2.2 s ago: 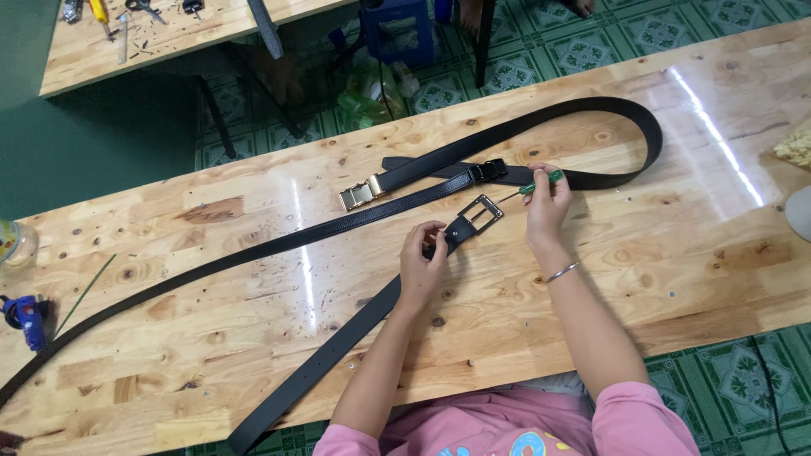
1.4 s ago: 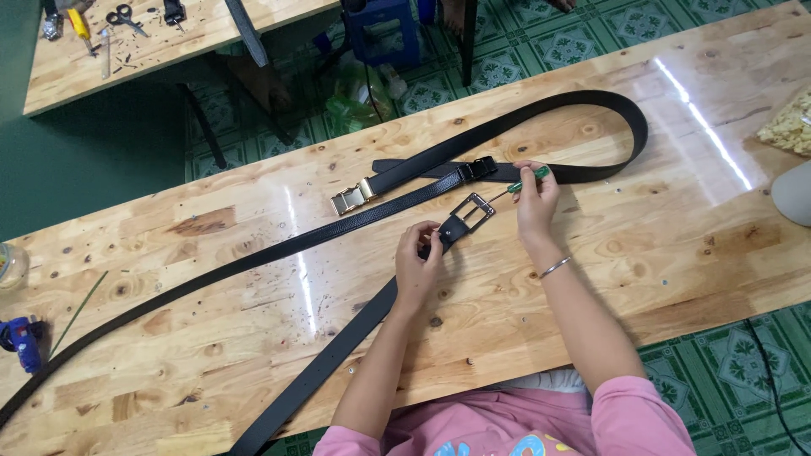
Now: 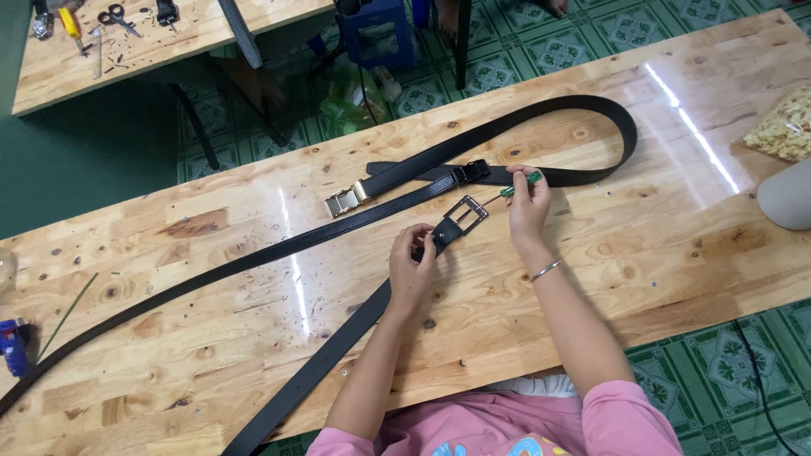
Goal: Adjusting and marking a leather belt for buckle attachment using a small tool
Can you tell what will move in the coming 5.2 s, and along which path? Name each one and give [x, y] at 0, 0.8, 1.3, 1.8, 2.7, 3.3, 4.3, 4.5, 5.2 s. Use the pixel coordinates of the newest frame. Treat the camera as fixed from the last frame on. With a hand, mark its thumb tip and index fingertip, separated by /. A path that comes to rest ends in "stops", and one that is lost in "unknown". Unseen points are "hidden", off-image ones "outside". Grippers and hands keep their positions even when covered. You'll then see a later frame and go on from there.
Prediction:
green-handled screwdriver: [509, 190] [512, 185] [509, 184] [511, 173] [470, 211] [466, 214] [457, 225] [455, 228] [469, 220]
right hand: [518, 173]/[512, 171] [522, 169]/[518, 167] [519, 168]/[514, 166] [528, 166]/[523, 161] [466, 198]/[461, 209] [463, 200]/[457, 213] [437, 219]/[448, 225] [435, 223]/[446, 227] [447, 216]/[453, 223]

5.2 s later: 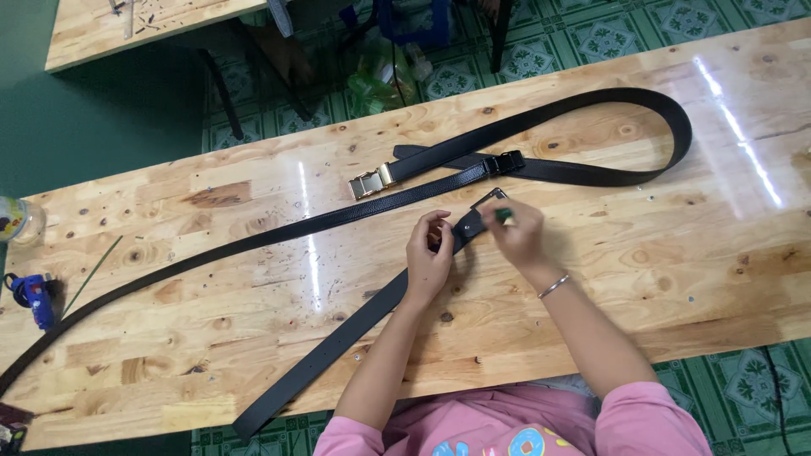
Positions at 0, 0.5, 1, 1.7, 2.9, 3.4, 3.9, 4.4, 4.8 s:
green-handled screwdriver: [501, 215] [531, 190] [535, 189] [520, 207] [507, 211] stops
left hand: [445, 226]/[449, 215] [445, 227]/[452, 217] [445, 226]/[452, 219] [446, 226]/[455, 222] [471, 247]/[475, 219] stops
right hand: [478, 209]/[483, 216] [521, 179]/[523, 195] [525, 176]/[530, 193] [506, 193]/[513, 213] [494, 197]/[497, 206] stops

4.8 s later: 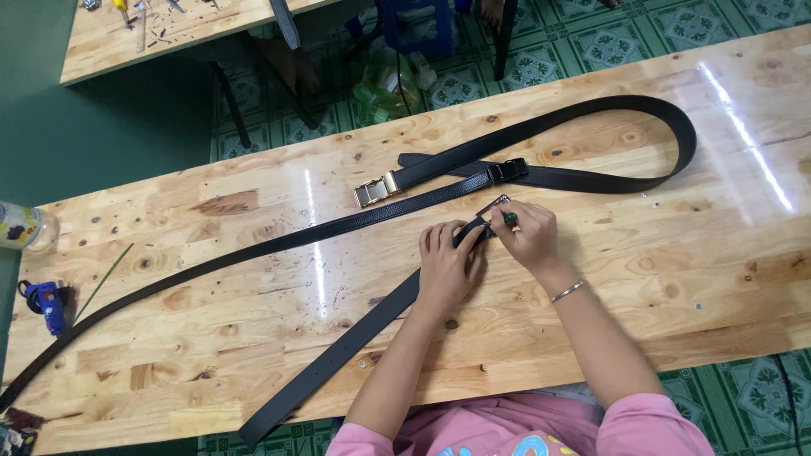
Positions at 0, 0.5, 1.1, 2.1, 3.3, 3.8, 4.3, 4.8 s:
left hand: [479, 249]/[480, 230] [477, 248]/[482, 230] [478, 246]/[480, 231] [478, 246]/[483, 230] [476, 246]/[482, 231] [477, 246]/[481, 231] [476, 246]/[454, 209] [474, 246]/[449, 208]

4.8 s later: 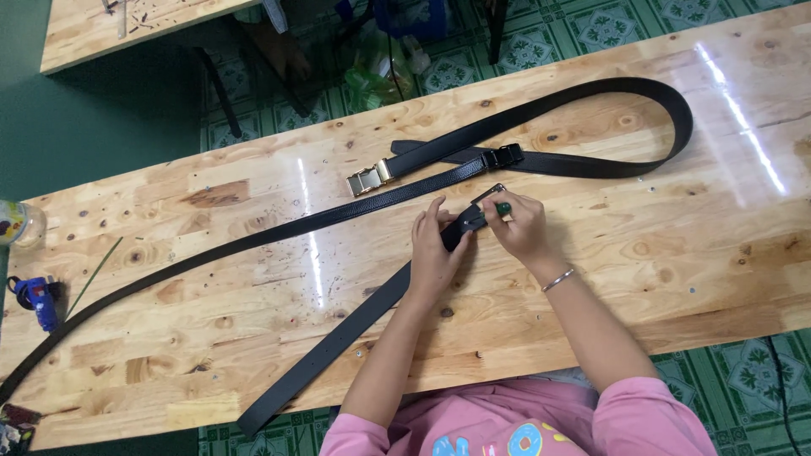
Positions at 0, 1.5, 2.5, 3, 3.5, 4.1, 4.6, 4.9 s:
green-handled screwdriver: [499, 210] [489, 218] [541, 173] [541, 172] [538, 174] [537, 174] [543, 164] [526, 157]
black belt with gold buckle: [547, 101] [547, 101] [547, 101] [547, 101] [547, 101] [547, 101] [530, 110] [541, 102]
left hand: [469, 234]/[443, 196] [470, 233]/[446, 196] outside outside outside outside [383, 185]/[371, 164] [414, 196]/[388, 170]
right hand: [481, 199]/[484, 209] [467, 211]/[477, 217] [561, 146]/[542, 170] [560, 145]/[544, 169] [556, 147]/[540, 171] [554, 147]/[539, 172] [559, 147]/[540, 160] [528, 164]/[523, 152]

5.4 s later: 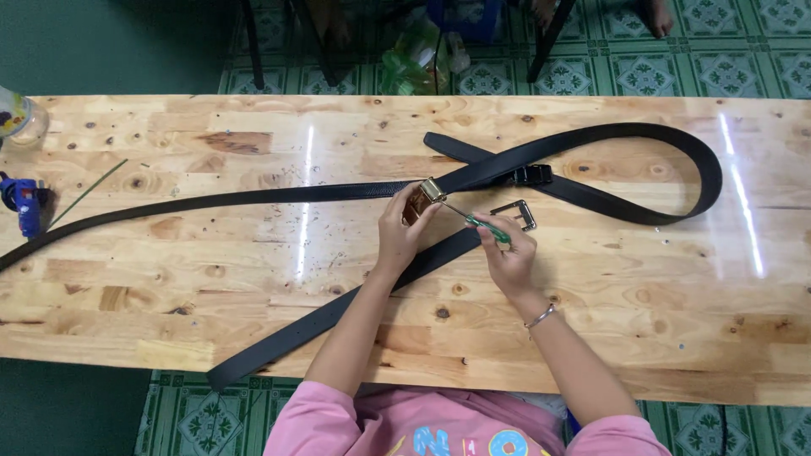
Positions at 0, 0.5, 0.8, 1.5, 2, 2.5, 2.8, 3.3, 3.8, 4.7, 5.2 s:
green-handled screwdriver: [479, 223] [476, 222] [470, 232] [475, 234] [473, 232] [477, 231] [478, 230] [504, 218] [587, 190] [585, 179] [581, 177]
black belt with gold buckle: [578, 136] [574, 135] [576, 135] [581, 126] [583, 126] [584, 127] [584, 127] [583, 126] [582, 130] [594, 131] [594, 131]
left hand: [440, 206]/[421, 182] [441, 208]/[422, 182] [446, 210]/[426, 183] [454, 215]/[436, 189] [454, 215]/[438, 189] [459, 216]/[440, 190] [458, 217]/[440, 189] [451, 212]/[445, 189] [447, 209]/[440, 190] [449, 180]/[460, 139] [526, 190]/[522, 166]
right hand: [477, 224]/[473, 217] [474, 224]/[472, 215] [459, 238]/[463, 227] [471, 232]/[473, 228] [481, 218]/[474, 229] [488, 213]/[476, 226] [486, 212]/[475, 224] [509, 205]/[508, 215] [600, 184]/[592, 192] [580, 179]/[597, 171] [576, 176]/[595, 175]

